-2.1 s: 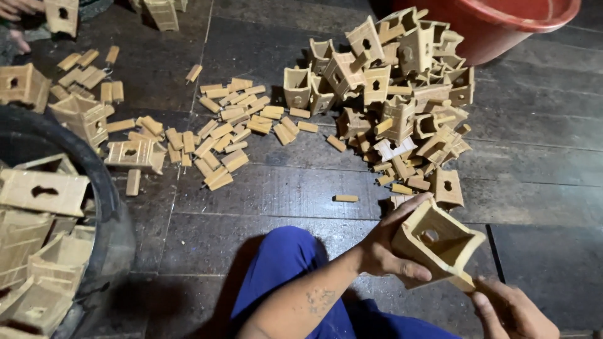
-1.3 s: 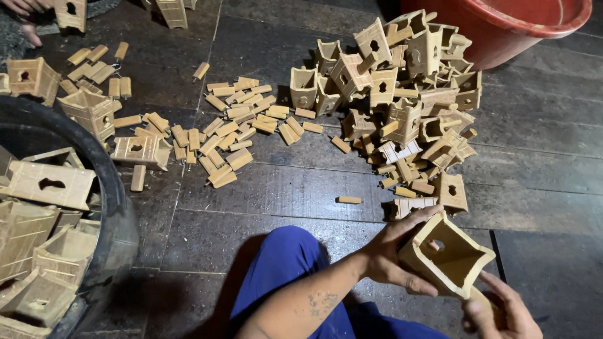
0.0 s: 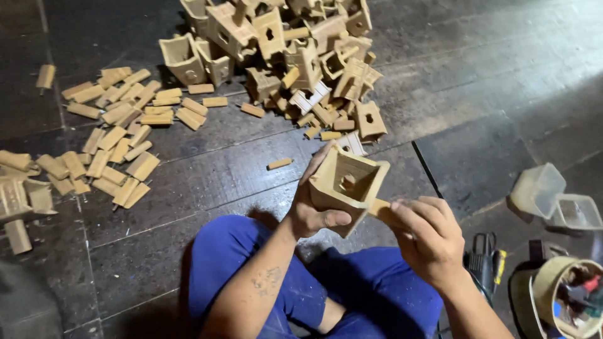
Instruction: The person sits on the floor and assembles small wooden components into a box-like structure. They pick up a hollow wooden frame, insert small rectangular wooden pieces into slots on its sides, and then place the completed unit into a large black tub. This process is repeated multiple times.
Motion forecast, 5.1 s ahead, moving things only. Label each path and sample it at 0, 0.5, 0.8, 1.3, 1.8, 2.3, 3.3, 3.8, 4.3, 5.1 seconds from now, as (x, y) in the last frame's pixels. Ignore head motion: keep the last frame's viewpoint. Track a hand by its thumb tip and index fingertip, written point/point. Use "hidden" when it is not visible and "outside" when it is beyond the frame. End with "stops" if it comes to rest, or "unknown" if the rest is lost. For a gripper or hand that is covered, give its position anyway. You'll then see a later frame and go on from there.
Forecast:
hollow carved wooden box: (347, 188) (342, 184) (347, 184) (344, 188) (345, 189) (347, 190) (341, 189) (342, 193) (340, 199) (352, 218)
wooden handle with screw: (384, 211) (379, 204) (379, 202) (374, 198) (382, 194) (391, 199) (398, 174) (399, 186) (388, 191) (393, 202)
left hand: (345, 218)/(333, 142) (340, 207)/(326, 138) (354, 210)/(334, 137) (356, 196)/(339, 142) (354, 178)/(341, 148) (342, 176)/(336, 154) (356, 172)/(337, 150) (346, 172)/(325, 152) (340, 206)/(317, 168) (348, 185)/(368, 197)
right hand: (392, 218)/(395, 207) (382, 216)/(394, 196) (382, 210)/(378, 195) (375, 205)/(371, 205) (377, 210)/(381, 185) (378, 214)/(394, 173) (443, 183)/(419, 146) (431, 189)/(405, 157) (441, 164)/(434, 182) (377, 199)/(404, 198)

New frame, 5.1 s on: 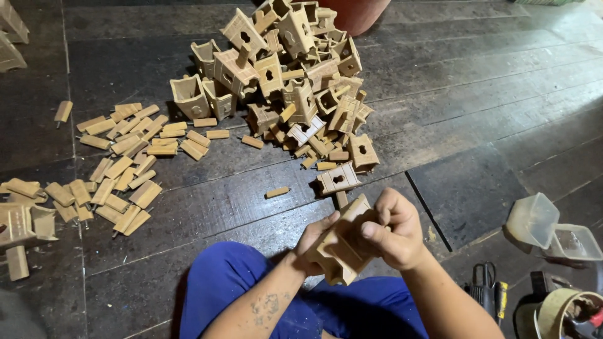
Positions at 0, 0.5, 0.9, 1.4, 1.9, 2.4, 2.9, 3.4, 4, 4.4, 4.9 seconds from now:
hollow carved wooden box: (343, 243) (321, 220) (332, 240) (331, 239) (329, 244) (339, 236) (341, 232) (336, 233) (331, 222) (329, 218) (336, 229)
wooden handle with screw: (379, 226) (379, 225) (380, 224) (381, 223) hidden hidden hidden hidden hidden (372, 222) (345, 203)
left hand: (339, 211)/(358, 222) (328, 216)/(307, 197) (331, 194)/(351, 212) (321, 203)/(328, 194) (327, 214)/(350, 215) (332, 213)/(336, 193) (335, 221)/(329, 193) (335, 232)/(320, 198) (341, 237)/(313, 202) (339, 237)/(312, 203) (339, 229)/(317, 188)
right hand: (364, 223)/(389, 222) (383, 179)/(386, 194) (347, 225)/(359, 213) (395, 248)/(358, 236) (341, 252)/(368, 249) (372, 231)/(395, 247) (416, 218)/(422, 235) (429, 218)/(426, 237) (433, 200)/(418, 224) (434, 198)/(409, 225) (357, 230)/(359, 233)

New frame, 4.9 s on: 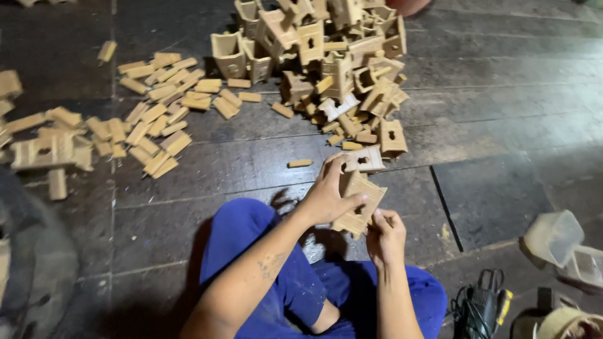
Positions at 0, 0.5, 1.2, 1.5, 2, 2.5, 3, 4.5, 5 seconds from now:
hollow carved wooden box: (358, 203) (329, 165) (326, 155) stops
wooden handle with screw: (369, 181) (353, 173) (349, 163) stops
hollow carved wooden box: hidden outside outside (87, 315) (190, 269) (171, 224) (258, 186) (426, 190) (386, 175)
wooden handle with screw: (164, 169) (164, 169) (164, 169) (164, 169) (163, 163) (185, 151) hidden (504, 244) (438, 231)
left hand: (364, 201)/(347, 160) (18, 269)/outside outside outside/(1, 310) (204, 255)/(201, 242) (190, 238)/(188, 227) (241, 184)/(229, 148) (397, 198)/(425, 168) (362, 212)/(382, 160)
right hand: (375, 210)/(376, 214) (350, 177)/(362, 173) (324, 189)/(329, 184) (204, 175)/(202, 161) (175, 179)/(161, 174) (192, 158)/(184, 142) (286, 201)/(293, 184) (500, 252)/(527, 257) (416, 234)/(441, 225)

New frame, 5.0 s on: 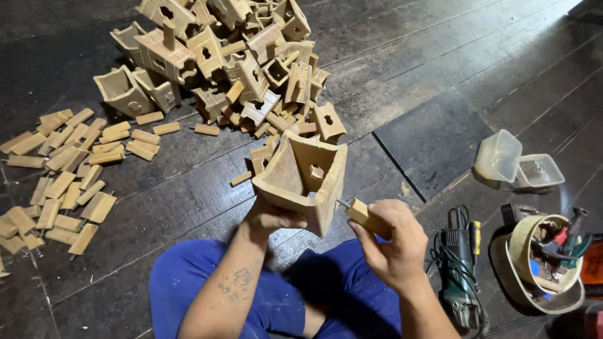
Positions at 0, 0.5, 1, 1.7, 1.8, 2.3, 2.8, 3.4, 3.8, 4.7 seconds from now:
hollow carved wooden box: (301, 181) (300, 189) (318, 211) (304, 196) (301, 195) (302, 194) (307, 194) (304, 193) (311, 199) (308, 200)
wooden handle with screw: (369, 218) (357, 220) (354, 236) (352, 222) (355, 219) (353, 224) (350, 222) (348, 226) (359, 222) (352, 227)
left hand: (297, 222)/(304, 160) (303, 246)/(277, 159) (279, 189)/(303, 162) (293, 250)/(285, 155) (294, 248)/(278, 153) (301, 240)/(280, 153) (300, 241)/(283, 153) (299, 243)/(289, 154) (307, 245)/(297, 159) (303, 248)/(289, 158)
right hand: (354, 226)/(372, 210) (356, 227)/(371, 205) (362, 219)/(371, 247) (346, 229)/(357, 192) (342, 235)/(360, 196) (345, 229)/(350, 199) (350, 220)/(351, 195) (340, 241)/(344, 209) (342, 239)/(348, 188) (350, 224)/(352, 208)

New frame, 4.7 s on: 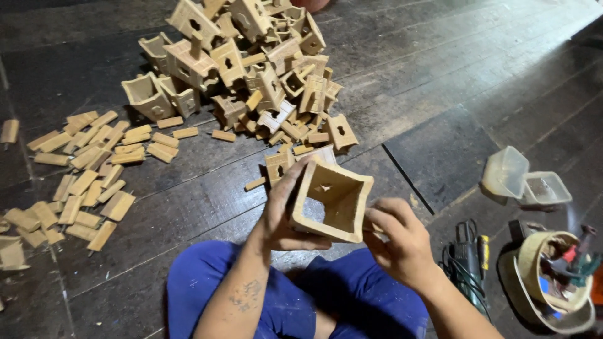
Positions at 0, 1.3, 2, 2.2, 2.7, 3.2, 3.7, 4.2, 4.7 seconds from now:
hollow carved wooden box: (331, 201) (347, 200) (346, 219) (341, 217) (337, 206) (343, 200) (337, 194) (339, 194) (331, 188)
wooden handle with screw: (373, 227) hidden hidden (386, 234) (375, 225) (390, 223) (374, 217) (385, 218) (373, 213)
left hand: (324, 246)/(314, 160) (330, 221)/(333, 156) (340, 251)/(335, 165) (337, 259)/(329, 167) (331, 233)/(331, 162) (336, 247)/(329, 153) (337, 243)/(326, 157) (336, 240)/(323, 152) (333, 233)/(321, 150)
right hand: (367, 227)/(369, 211) (380, 212)/(379, 202) (375, 232)/(378, 215) (372, 226)/(371, 206) (373, 227)/(370, 214) (365, 222)/(376, 186) (370, 217)/(365, 209) (366, 216)/(371, 187) (363, 220)/(368, 201)

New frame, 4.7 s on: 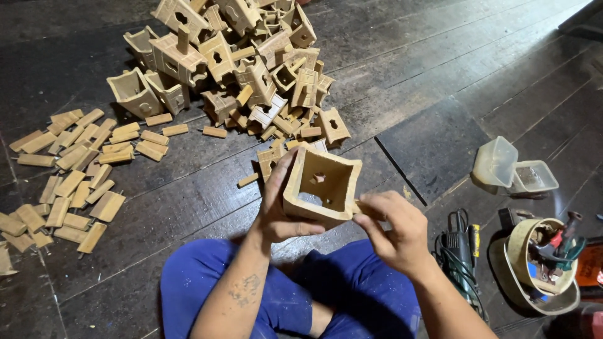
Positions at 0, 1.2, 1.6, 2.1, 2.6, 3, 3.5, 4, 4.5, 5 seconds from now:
hollow carved wooden box: (321, 186) (320, 203) (321, 206) (333, 208) (325, 196) (314, 193) (333, 217) (311, 188) (328, 205) (334, 232)
wooden handle with screw: (364, 209) (345, 218) (347, 219) (360, 201) (374, 184) (375, 186) (375, 188) (357, 191) (362, 196) (369, 204)
left hand: (324, 230)/(310, 148) (309, 190)/(334, 189) (303, 189)/(345, 185) (316, 177)/(356, 187) (314, 167)/(338, 159) (313, 189)/(300, 167) (313, 161)/(343, 165) (329, 217)/(301, 193) (311, 194)/(326, 174) (318, 192)/(354, 200)
right hand: (355, 216)/(358, 197) (347, 232)/(345, 219) (354, 231)/(348, 210) (349, 211)/(377, 200) (365, 196)/(368, 168) (378, 141)/(388, 150) (370, 209)/(352, 175) (392, 147)/(395, 171) (369, 183)/(385, 185) (358, 220)/(359, 207)

